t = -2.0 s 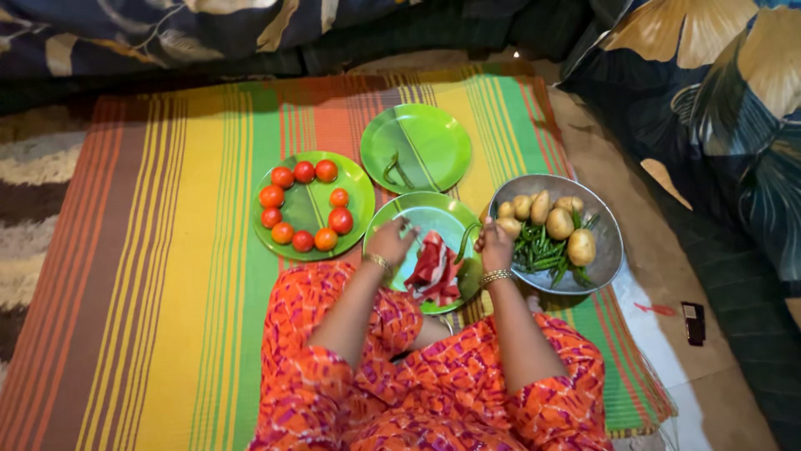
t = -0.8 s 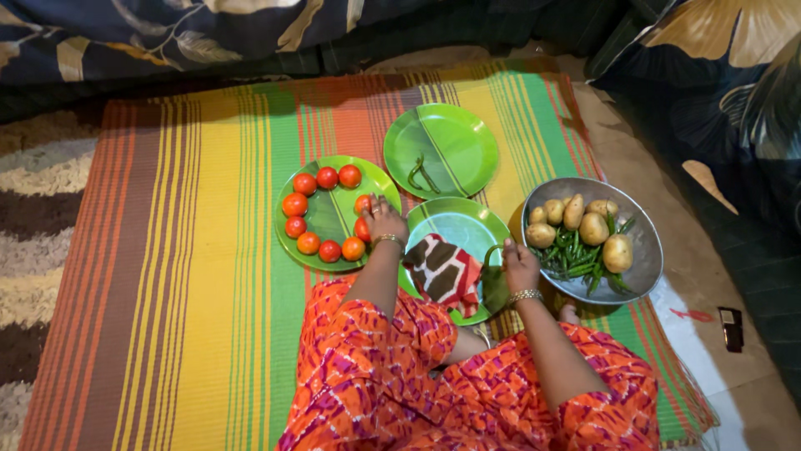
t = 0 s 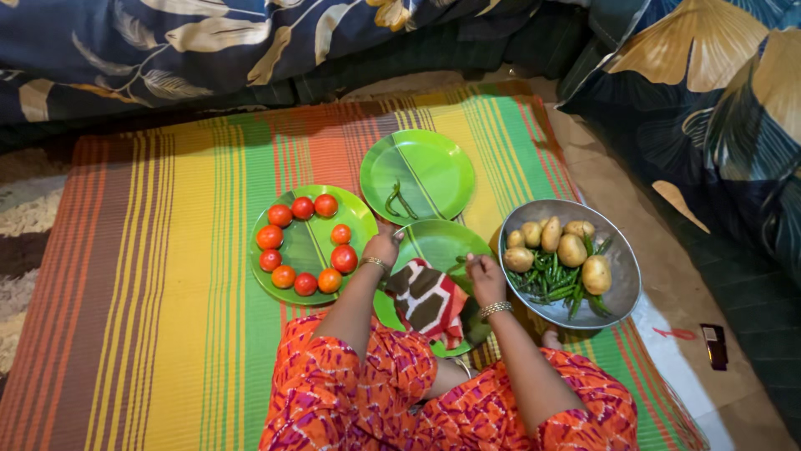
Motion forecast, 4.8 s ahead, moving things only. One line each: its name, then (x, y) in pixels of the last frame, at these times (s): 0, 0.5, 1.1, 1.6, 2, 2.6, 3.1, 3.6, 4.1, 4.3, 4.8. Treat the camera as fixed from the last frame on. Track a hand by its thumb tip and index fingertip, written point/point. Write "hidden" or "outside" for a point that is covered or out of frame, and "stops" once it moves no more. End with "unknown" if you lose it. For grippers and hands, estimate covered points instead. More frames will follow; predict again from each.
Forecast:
green leaf-pattern plate: (433, 283) (435, 268) (319, 146) (320, 137) stops
green leaf-pattern plate: (417, 178) (417, 178) (417, 178) (417, 178) (422, 176) (453, 191) (440, 234) (433, 240) stops
red, brown and white patterned cloth: (428, 302) (421, 281) (463, 247) (427, 287) (421, 312) (431, 322) (440, 336) (435, 332) (456, 324) (455, 342) (475, 381)
green chili: (457, 264) (411, 293) (479, 234) (422, 276) (415, 305) (427, 315) (436, 327) (448, 327) (465, 327) (462, 347) (471, 438)
curved green chili: (389, 204) (389, 204) (389, 204) (389, 204) (394, 200) (448, 220) (440, 271) (443, 300) hidden hidden hidden
slender green chili: (405, 204) (405, 204) (405, 204) (405, 204) (411, 194) (469, 188) (487, 248) (586, 339) stops
left hand: (401, 233)/(393, 230) (386, 221)/(379, 225) (312, 176)/(312, 177) (342, 167)/(347, 168) (365, 178)/(362, 179) (413, 211)/(392, 195) (394, 259)/(376, 245) (404, 300)/(394, 299) (457, 351)/(470, 351) (448, 359)/(461, 358) outside/(474, 428)
right hand: (469, 254)/(468, 267) (434, 293)/(438, 289) (473, 253)/(476, 257) (440, 297)/(447, 298) (433, 327)/(442, 325) (444, 333)/(452, 333) (451, 341)/(456, 334) (439, 336)/(444, 331) (479, 341)/(469, 342) (486, 362)/(476, 351) outside

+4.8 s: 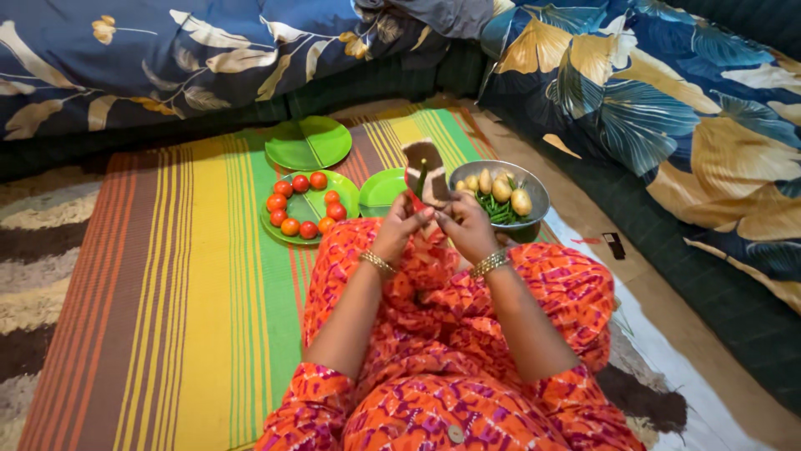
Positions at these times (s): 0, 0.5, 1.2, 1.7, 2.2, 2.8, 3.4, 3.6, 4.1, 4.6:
red, brown and white patterned cloth: (425, 188) (442, 174) (451, 171) (443, 191) (435, 209) (420, 217) (413, 215) (407, 224) (398, 232) (400, 237)
green chili: (421, 179) (419, 181) hidden hidden hidden (429, 184) (406, 180) (406, 176) (413, 186) (421, 195)
left hand: (429, 208)/(424, 191) (428, 203)/(416, 194) (443, 176)/(446, 171) (442, 184)/(444, 165) (434, 178)/(431, 177) (416, 190)/(421, 193) (393, 195)/(400, 191) (396, 194)/(399, 192) (394, 199)/(396, 199) (406, 206)/(407, 205)
right hand: (437, 215)/(443, 216) (439, 220)/(450, 220) (446, 183)/(434, 174) (448, 179)/(436, 179) (452, 178)/(442, 175) (441, 173)/(438, 182) (426, 177)/(422, 184) (404, 185)/(405, 192) (399, 218)/(401, 214) (418, 202)/(417, 198)

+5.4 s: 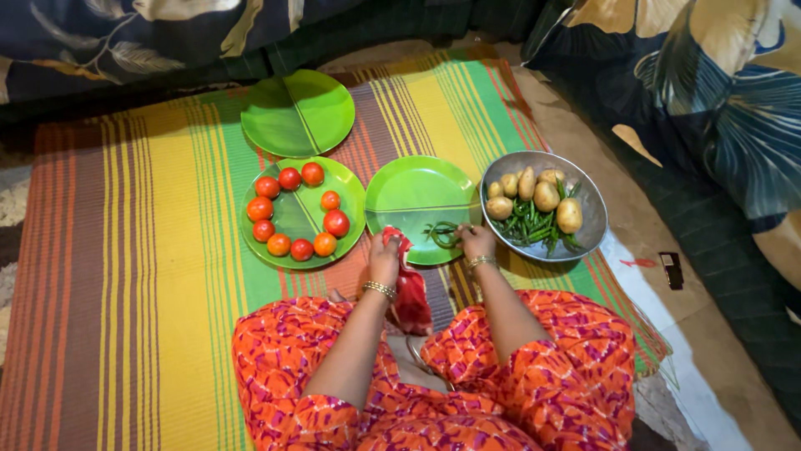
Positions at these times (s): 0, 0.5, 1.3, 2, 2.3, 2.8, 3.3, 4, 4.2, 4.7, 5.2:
red, brown and white patterned cloth: (407, 282) (412, 276) (413, 278) (413, 281) (414, 279) (420, 287) (435, 304) (433, 307) (436, 303) (434, 295) (430, 281)
curved green chili: (439, 242) (437, 243) (434, 245) (435, 246) (428, 245) (417, 243) (404, 241) stops
long curved green chili: hidden hidden hidden hidden hidden hidden hidden hidden hidden (532, 196) (476, 225)
left hand: (394, 235)/(396, 236) (402, 230)/(404, 227) (403, 232)/(405, 231) (403, 235)/(406, 233) (399, 232)/(405, 231) (410, 243)/(419, 243) (431, 271)/(437, 274) (440, 272)/(442, 273) (438, 258)/(437, 272) (429, 250)/(438, 264) (415, 241)/(423, 239)
right hand: (458, 225)/(456, 225) (450, 234)/(453, 229) (449, 241)/(445, 228) (445, 243)/(442, 229) (431, 244)/(439, 234) (411, 241)/(410, 219) (493, 177)/(489, 168) (516, 216)/(517, 206) (512, 215)/(517, 208) (538, 186)/(540, 192) (486, 204)/(486, 208)

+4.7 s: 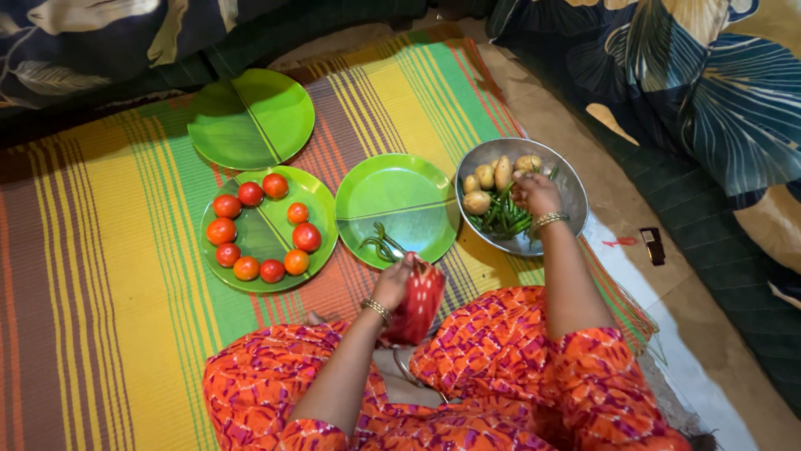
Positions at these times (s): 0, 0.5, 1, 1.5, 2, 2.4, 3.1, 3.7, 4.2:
red, brown and white patterned cloth: (418, 302) (412, 287) (405, 279) (406, 276) (412, 282) (422, 293) (411, 297) stops
long curved green chili: (511, 187) (454, 229) (409, 238) (408, 235) (409, 252) (421, 266) (418, 249) (426, 245) (415, 243)
left hand: (408, 256)/(419, 268) (392, 247)/(401, 242) (375, 238)/(401, 232) (372, 237)/(401, 232) (365, 237)/(403, 239) (410, 254)/(423, 267) (415, 255)/(423, 261) (420, 258)/(431, 261) (411, 252)/(421, 260)
right hand: (517, 175)/(519, 181) (462, 206)/(462, 210) (433, 230)/(424, 236) (432, 233)/(425, 233) (430, 236)/(423, 239) (420, 244)/(421, 240) (418, 239)/(423, 236) (428, 228)/(431, 228) (415, 243)/(418, 242)

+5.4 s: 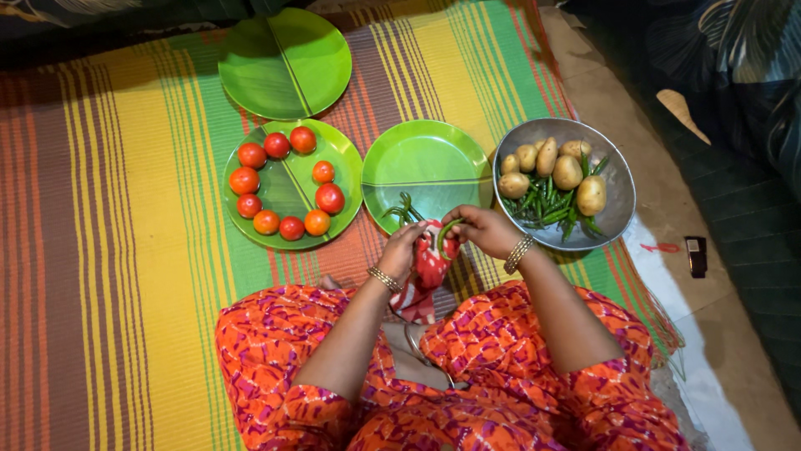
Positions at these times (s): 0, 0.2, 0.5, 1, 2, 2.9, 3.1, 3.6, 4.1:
long curved green chili: (444, 232) (442, 231) (439, 229) (438, 226) (456, 199) (443, 228) (446, 226) (455, 221) (442, 227)
left hand: (423, 220)/(431, 226) (425, 224)/(432, 230) (428, 227)/(436, 226) (427, 228)/(433, 233) (431, 231)/(436, 234) (437, 245)/(437, 231) (436, 247)/(432, 240) (439, 242)/(436, 244) (438, 242)/(442, 231)
right hand: (453, 229)/(445, 224) (452, 229)/(444, 224) (438, 237)/(442, 224) (439, 229)/(445, 220) (468, 199)/(482, 192) (445, 225)/(447, 236) (440, 230)/(446, 239) (469, 200)/(472, 214) (449, 227)/(451, 228)

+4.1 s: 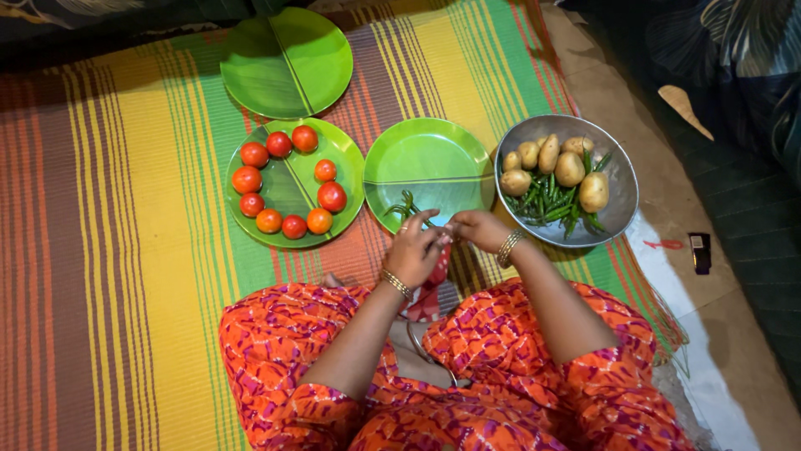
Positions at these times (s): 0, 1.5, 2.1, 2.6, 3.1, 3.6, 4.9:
red, brown and white patterned cloth: (432, 278) (433, 303) (441, 309) (441, 309) (441, 310) (435, 296) hidden
long curved green chili: (444, 227) (430, 205) (426, 204) stops
left hand: (441, 242)/(445, 230) (435, 279)/(431, 279) (445, 286)/(437, 288) (443, 286)/(439, 282) (444, 287)/(439, 282) (448, 273)/(444, 264) (492, 318)/(487, 308)
right hand: (452, 226)/(454, 227) (443, 212)/(449, 209) (413, 231)/(430, 198) (434, 224)/(425, 201) (427, 229)/(419, 196) (439, 204)/(439, 164) (554, 218)/(556, 215)

